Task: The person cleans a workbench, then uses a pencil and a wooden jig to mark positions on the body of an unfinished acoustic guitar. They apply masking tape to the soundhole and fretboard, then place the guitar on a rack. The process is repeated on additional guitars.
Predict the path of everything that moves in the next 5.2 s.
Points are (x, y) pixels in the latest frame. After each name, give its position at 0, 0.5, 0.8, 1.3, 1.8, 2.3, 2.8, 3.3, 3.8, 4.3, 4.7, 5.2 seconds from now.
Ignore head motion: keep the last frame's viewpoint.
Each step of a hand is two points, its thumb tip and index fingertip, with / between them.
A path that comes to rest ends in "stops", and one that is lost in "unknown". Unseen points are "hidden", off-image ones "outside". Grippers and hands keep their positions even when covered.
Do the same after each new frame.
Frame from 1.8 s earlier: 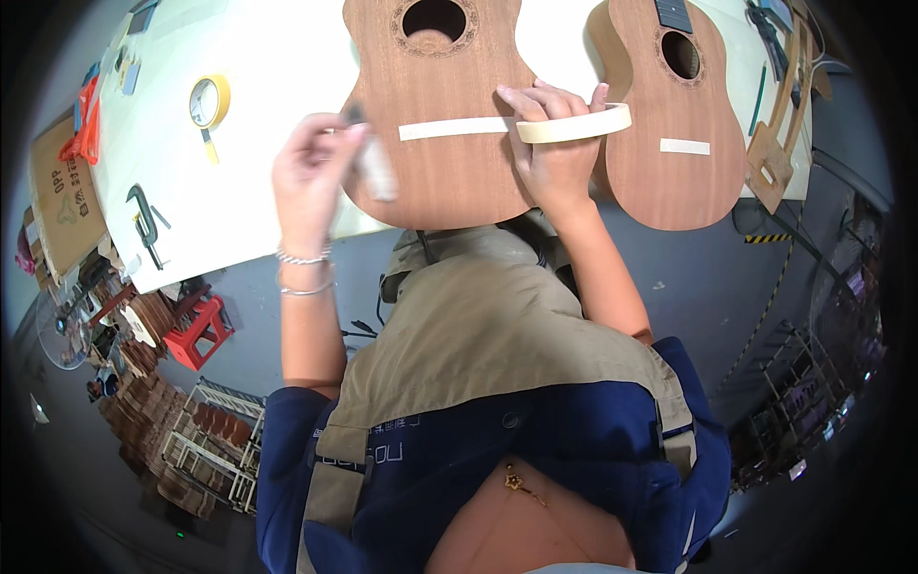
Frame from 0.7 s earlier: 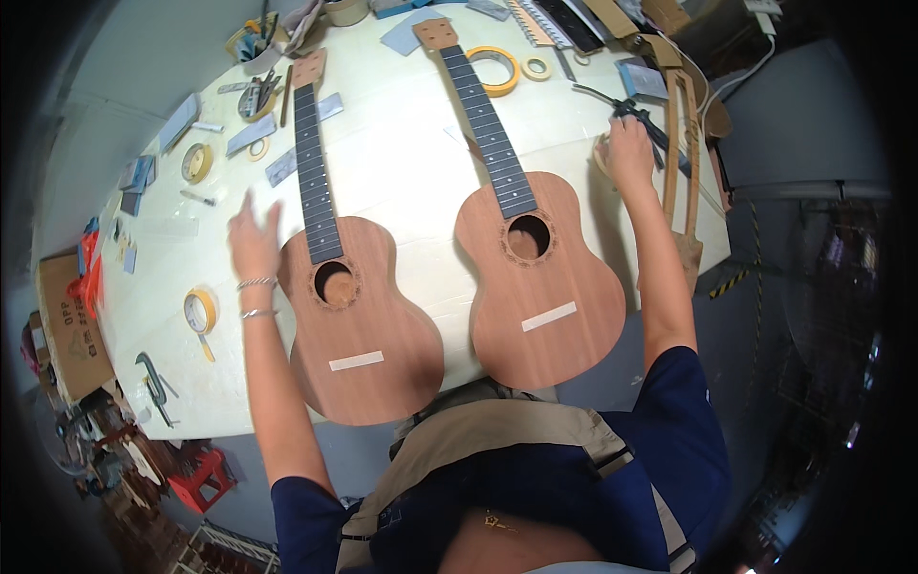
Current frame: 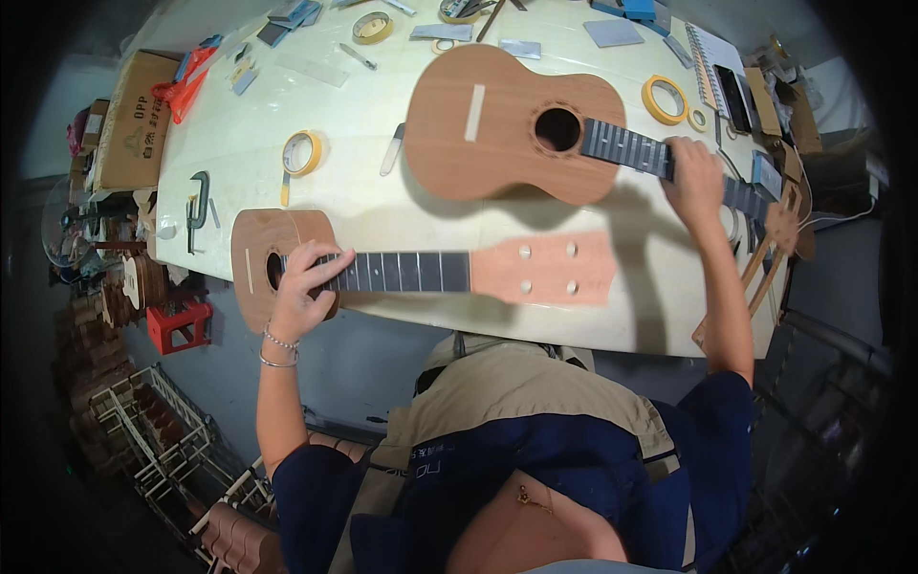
unfinished wooden guitar: (301, 270) (347, 262) (339, 259) stops
unfinished wooden guitar: (574, 135) (519, 105) stops
small knife with white handle: (392, 149) (392, 149) (392, 149) (392, 149) (392, 149) (392, 149) (392, 149) (392, 149) (392, 149) (361, 152) (516, 277) (520, 278)
yellow masking tape roll: (664, 99) (668, 101) (618, 113) (575, 265) (574, 285) (597, 266) (597, 271) (609, 272) (603, 281) (604, 279) (601, 276) (582, 293)
left hand: (323, 290)/(352, 255) (407, 275)/(437, 254) (454, 238)/(457, 229) (530, 254)/(529, 236) (425, 285)/(425, 286) (345, 254)/(334, 248) (346, 252)/(319, 245) (375, 275)/(344, 240) (517, 282)/(518, 243) (364, 154)/(353, 159) (514, 288)/(499, 246) (522, 287)/(514, 248)
right hand: (670, 170)/(668, 145) (657, 108)/(667, 102) (641, 131)/(630, 126) (609, 300)/(603, 277) (622, 288)/(623, 259) (583, 256)/(649, 234) (584, 259)/(645, 246) (576, 262)/(641, 247) (569, 260)/(606, 241) (566, 259)/(592, 239) (558, 261)/(581, 236) (530, 286)/(537, 266)

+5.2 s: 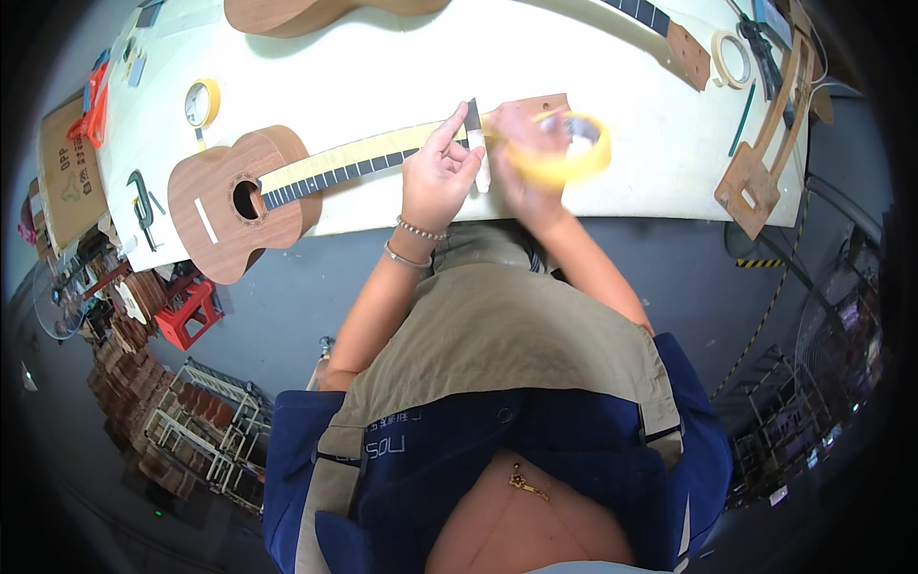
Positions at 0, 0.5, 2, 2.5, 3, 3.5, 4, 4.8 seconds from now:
small knife with white handle: (478, 143) hidden (467, 165) (467, 165) (468, 152) (470, 138) (473, 134) (509, 18)
yellow masking tape roll: (562, 148) (548, 143) (584, 136) (605, 126) (598, 123) (594, 128) (538, 213) (749, 83)
left hand: (483, 154)/(461, 109) (475, 164)/(472, 150) (280, 188)/(273, 184) (322, 211)/(264, 185) (515, 196)/(509, 151) (476, 155)/(458, 125) (480, 154)/(457, 116) outside
right hand: (492, 150)/(493, 124) (502, 161)/(537, 110) (555, 117)/(630, 70) (549, 111)/(636, 78) (543, 108)/(557, 91) (534, 114)/(568, 80) (474, 204)/(476, 172) (764, 117)/(767, 101)

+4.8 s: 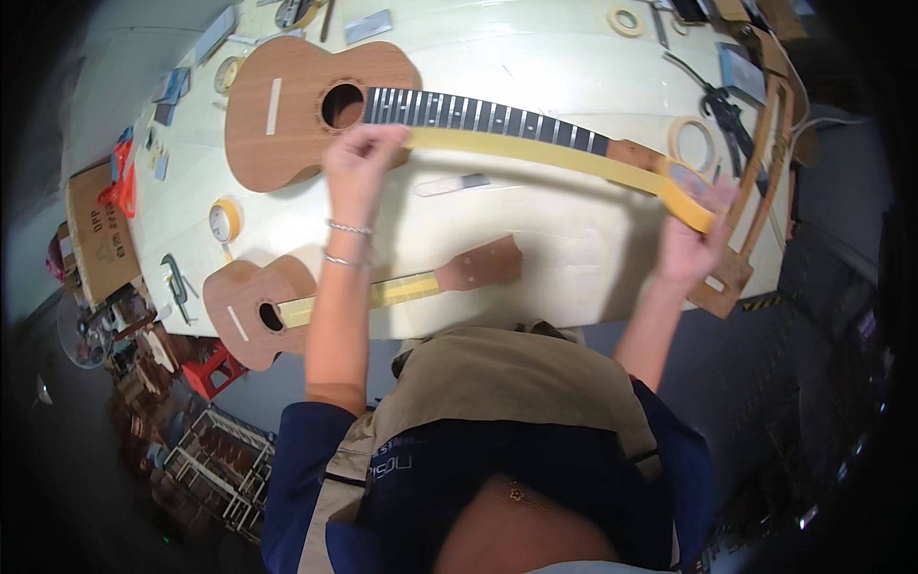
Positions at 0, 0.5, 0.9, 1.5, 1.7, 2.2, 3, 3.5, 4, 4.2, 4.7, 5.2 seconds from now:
small knife with white handle: (453, 184) (453, 184) (453, 184) (453, 184) (453, 184) (580, 173) (564, 187) (544, 197) stops
yellow masking tape roll: (688, 197) (696, 166) (698, 173) (691, 187) (689, 192) (686, 190) (681, 200) (659, 189) (704, 182) (702, 181) (687, 177) (684, 178)
left hand: (401, 133)/(401, 132) (367, 100)/(344, 81) (358, 98)/(324, 76) (549, 190)/(532, 114) (584, 230)/(606, 193) (572, 183)/(564, 152) (560, 199)/(569, 162) (486, 161)/(482, 159) (352, 107)/(351, 104) (401, 111)/(386, 110) (363, 112)/(355, 110) (368, 111)/(351, 108)
right hand: (717, 213)/(728, 186) (669, 161)/(733, 151) (671, 175)/(722, 169) (656, 162)/(713, 160) (657, 162)/(676, 155) (656, 164)/(649, 155) (646, 187)/(695, 165) (690, 219)/(700, 171) (676, 163)/(739, 163) (675, 162)/(736, 167) (658, 161)/(717, 165) (661, 165)/(721, 170)

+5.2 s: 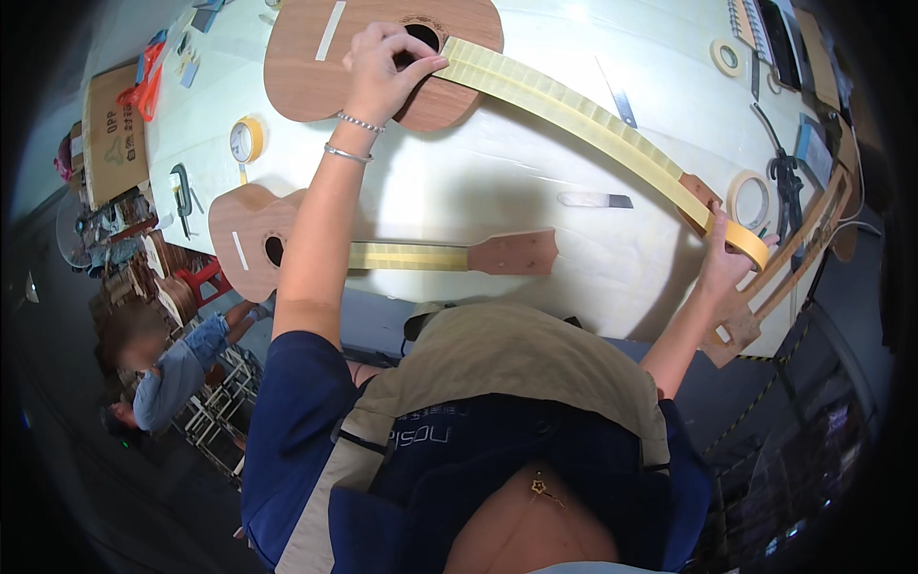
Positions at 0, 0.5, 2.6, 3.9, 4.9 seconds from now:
unfinished wooden guitar: (278, 253) (278, 253) (278, 253) (162, 183) (258, 367)
unfinished wooden guitar: (440, 56) (440, 56) (440, 56) (372, 268) (255, 362)
yellow masking tape roll: (743, 241) (732, 236) (710, 124) stops
left hand: (439, 58)/(420, 50) (471, 118)/(441, 45) (598, 147)/(616, 84) unknown
right hand: (718, 211)/(768, 236) (712, 202)/(759, 236) (684, 171)/(694, 152) unknown

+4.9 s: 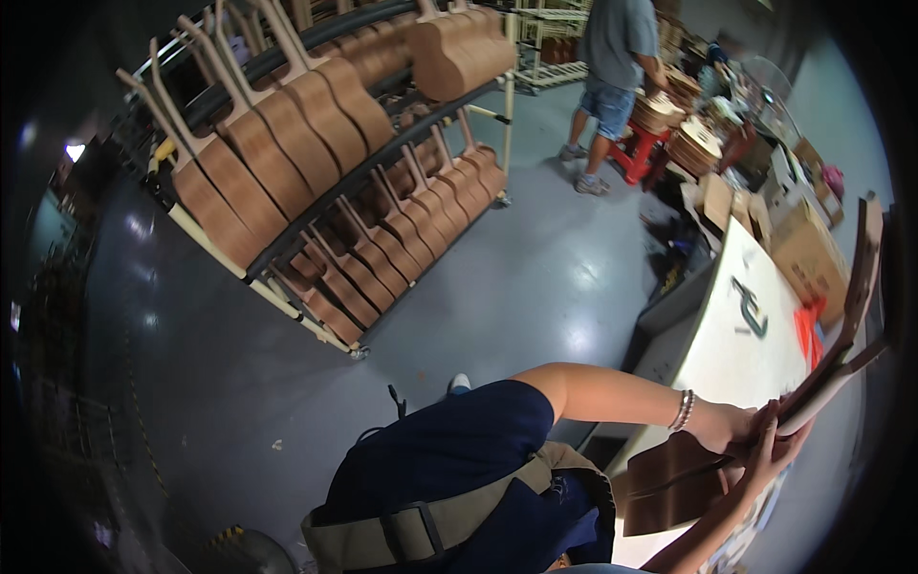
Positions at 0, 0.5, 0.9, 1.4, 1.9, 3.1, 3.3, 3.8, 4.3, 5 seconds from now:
unfinished wooden guitar: (703, 456) (496, 134) (394, 59) (353, 76) (344, 77) (438, 70) hidden hidden hidden hidden
unfinished wooden guitar: (710, 495) (525, 124) (411, 21) (393, 51) (384, 58) (454, 71) hidden hidden hidden hidden
unfinished wooden guitar: (456, 55) (456, 55) (456, 55) (456, 55) (463, 41) (645, 344) (625, 530) outside outside outside
unfinished wooden guitar: (433, 57) (433, 57) (433, 57) (433, 57) (429, 64) (595, 309) (615, 345) (622, 480) (624, 512) (634, 563)
left hand: (739, 463)/(780, 421) (570, 165)/(540, 103) (449, 111)/(423, 80) (406, 90)/(398, 61) (397, 100)/(388, 77) (613, 294)/(645, 269) (655, 335)/(690, 330) (698, 521)/(675, 525) (664, 562)/(655, 557) outside
right hand: (776, 409)/(804, 394) (579, 87)/(595, 71) outside (320, 12)/(318, 13) outside (686, 248)/(706, 275) outside/(724, 545) outside outside outside

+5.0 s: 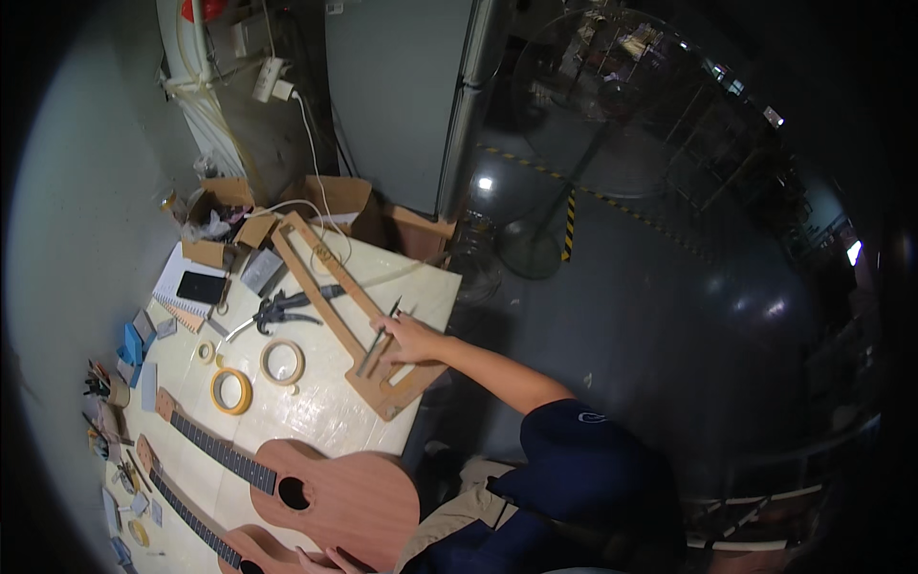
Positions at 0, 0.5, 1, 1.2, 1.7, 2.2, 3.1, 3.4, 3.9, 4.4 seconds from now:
unfinished wooden guitar: (287, 489) (287, 489) (287, 489) (287, 489) (287, 489) (287, 489) (287, 489) (296, 469) (292, 479) (292, 479)
unfinished wooden guitar: (244, 563) (244, 563) (244, 563) (244, 563) (244, 563) (244, 563) (244, 563) (244, 563) (254, 544) (262, 537)
long slotted wooden jig: (359, 323) (356, 337) (275, 487) (275, 489) (295, 495) (311, 510) (311, 510) (317, 494) (254, 558) (253, 562)
green pencil: (380, 334) (406, 363) (312, 489) (312, 489) (324, 492) (341, 496) (359, 491) (344, 457) (290, 546) (266, 573)
left hand: (325, 543)/(298, 540) (336, 530)/(307, 530) (428, 531)/(352, 544) (428, 528)/(351, 536) (429, 528)/(356, 540) (429, 528)/(372, 528) (427, 528)/(369, 530) (407, 563)/(349, 551) outside outside
right hand: (387, 356)/(378, 326) (395, 375)/(387, 346) (330, 484)/(308, 476) (334, 488)/(313, 476) (343, 486)/(323, 480) (340, 489)/(333, 487) (338, 469)/(342, 470) (335, 437)/(344, 430) (277, 523)/(291, 522) (286, 566)/(274, 556)

